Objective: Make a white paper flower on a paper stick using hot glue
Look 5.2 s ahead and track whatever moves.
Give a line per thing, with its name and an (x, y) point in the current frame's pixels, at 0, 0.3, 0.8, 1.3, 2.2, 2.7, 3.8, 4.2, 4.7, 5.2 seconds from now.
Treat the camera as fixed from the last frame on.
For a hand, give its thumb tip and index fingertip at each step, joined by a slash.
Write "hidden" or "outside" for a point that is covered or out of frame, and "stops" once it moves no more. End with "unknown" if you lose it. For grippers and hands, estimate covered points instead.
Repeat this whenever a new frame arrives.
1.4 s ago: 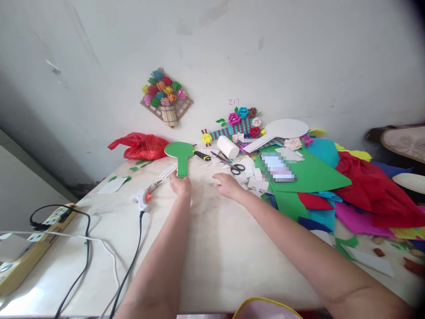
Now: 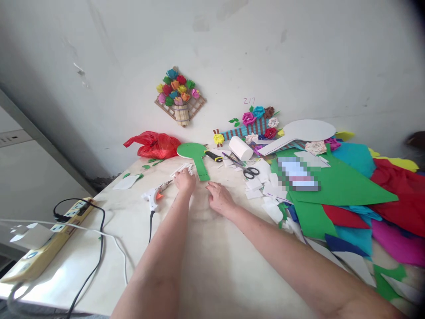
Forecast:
bunch of short white paper sticks: (190, 168) (190, 167) (190, 168) (202, 171) (227, 179) (225, 185) (222, 191) stops
left hand: (192, 175)/(188, 171) (192, 175)/(187, 170) (191, 174)/(189, 171) (190, 175)/(190, 173) (228, 179)/(226, 179) (202, 171)/(201, 171) (201, 165)/(200, 167) (254, 184)/(248, 173) (221, 165)/(221, 170) (243, 180)/(243, 170)
right hand: (211, 196)/(206, 189) (211, 196)/(205, 188) (211, 196)/(206, 189) (212, 195)/(206, 189) (228, 174)/(226, 172) (226, 179)/(223, 175) (237, 169)/(232, 166) (257, 153)/(254, 150) (260, 154)/(257, 153) (273, 165)/(270, 162)

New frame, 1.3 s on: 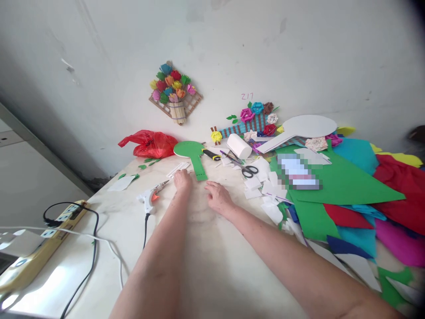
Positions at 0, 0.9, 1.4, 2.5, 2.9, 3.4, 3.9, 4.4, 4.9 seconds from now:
white tissue paper sheet: (262, 167) (262, 167) (262, 167) (262, 167) (262, 167) (262, 167) (263, 166) (257, 162) (256, 159)
bunch of short white paper sticks: (198, 171) (225, 178) (223, 185) (219, 192) stops
left hand: (187, 175)/(187, 172) (226, 179)/(224, 178) (199, 171)/(198, 170) (198, 164)/(197, 166) (252, 184)/(246, 172) (218, 165)/(218, 169) (241, 179)/(241, 169) (241, 183)/(241, 174) (242, 183)/(242, 175)
right hand: (209, 196)/(204, 189) (226, 173)/(224, 171) (223, 178)/(221, 174) (235, 168)/(230, 165) (255, 151)/(252, 148) (259, 153)/(255, 151) (272, 163)/(269, 160) (260, 164)/(262, 159) (262, 154)/(258, 152)

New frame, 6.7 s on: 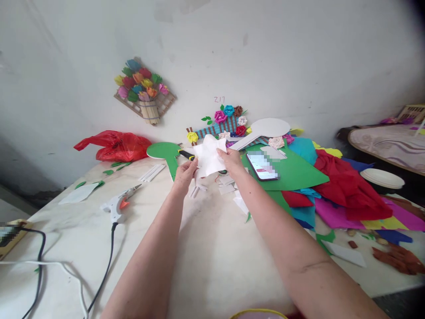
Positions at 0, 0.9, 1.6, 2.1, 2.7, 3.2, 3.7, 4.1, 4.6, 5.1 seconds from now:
white tissue paper sheet: (211, 156) (217, 172) (216, 173) (208, 177) (206, 184) (206, 184) (204, 176) (199, 175) (200, 177) (195, 174)
left hand: (198, 160)/(200, 166) (201, 182)/(200, 183) (197, 176)/(194, 178) (193, 163)/(191, 167) (198, 165)/(195, 169) (199, 164)/(197, 165) (187, 161)/(193, 166) (190, 166)/(188, 164) (194, 169)/(193, 170) (190, 163)/(191, 164)
right hand: (217, 150)/(217, 153) (220, 158)/(220, 158) (218, 162)/(218, 161) (208, 168)/(210, 167) (202, 168)/(202, 167) (202, 165)/(206, 166) (207, 159)/(210, 160) (206, 162)/(208, 162) (208, 161)/(210, 162) (211, 155)/(211, 165)

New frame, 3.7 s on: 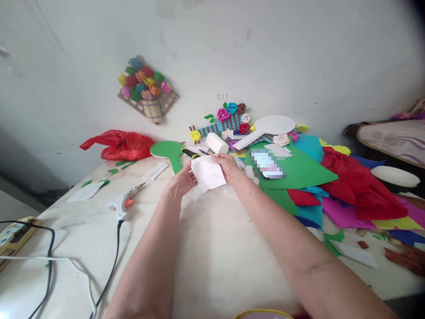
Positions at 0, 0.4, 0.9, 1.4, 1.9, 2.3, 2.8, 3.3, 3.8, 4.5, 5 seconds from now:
white tissue paper sheet: (207, 174) (203, 173) (204, 175) (199, 172) (208, 170) (207, 161) (208, 163) (206, 163) (204, 169) (202, 172) (210, 180)
left hand: (191, 160)/(196, 164) (193, 164)/(192, 162) (197, 167)/(196, 168) (194, 161)/(194, 162) (207, 162)/(201, 159) (212, 173)/(213, 159) (207, 175)/(214, 162) (206, 171)/(207, 161) (201, 161)/(202, 161) (195, 163)/(198, 161) (202, 157)/(208, 164)
right hand: (210, 157)/(214, 158) (209, 160)/(212, 160) (211, 159)/(214, 160) (214, 153)/(215, 163) (217, 149)/(214, 160) (211, 150)/(208, 159) (210, 150)/(210, 163) (207, 152)/(208, 164) (214, 147)/(214, 155) (214, 156)/(216, 156) (206, 168)/(206, 167)

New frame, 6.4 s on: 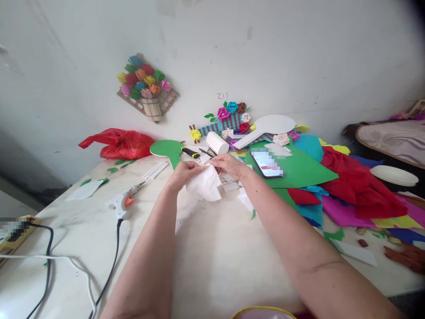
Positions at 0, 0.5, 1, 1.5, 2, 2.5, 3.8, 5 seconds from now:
left hand: (205, 168)/(201, 173) (207, 167)/(199, 173) (208, 165)/(199, 172) (208, 164)/(198, 172) (208, 164)/(199, 171) (205, 162)/(198, 170) (203, 164)/(203, 163) (203, 164)/(201, 161)
right hand: (209, 163)/(208, 167) (211, 159)/(209, 167) (211, 166)/(209, 168) (210, 166)/(207, 168) (211, 162)/(209, 167) (208, 163)/(207, 165) (208, 162)/(206, 160) (208, 158)/(208, 158)

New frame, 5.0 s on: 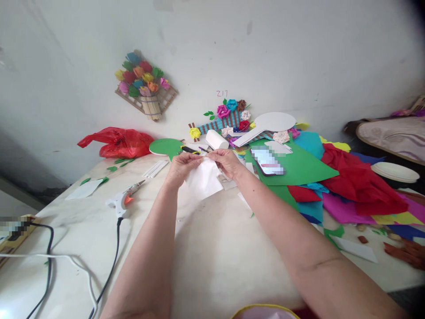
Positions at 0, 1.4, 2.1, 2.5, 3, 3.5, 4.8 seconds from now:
left hand: (203, 162)/(201, 159) (198, 161)/(200, 161) (201, 164)/(201, 158) (203, 166)/(203, 162) (202, 166)/(202, 162) (200, 164)/(200, 159) (206, 172)/(203, 168)
right hand: (207, 156)/(208, 156) (208, 160)/(208, 158) (208, 161)/(207, 156) (207, 164)/(206, 160) (207, 164)/(208, 161) (209, 161)/(207, 157) (206, 168)/(202, 164)

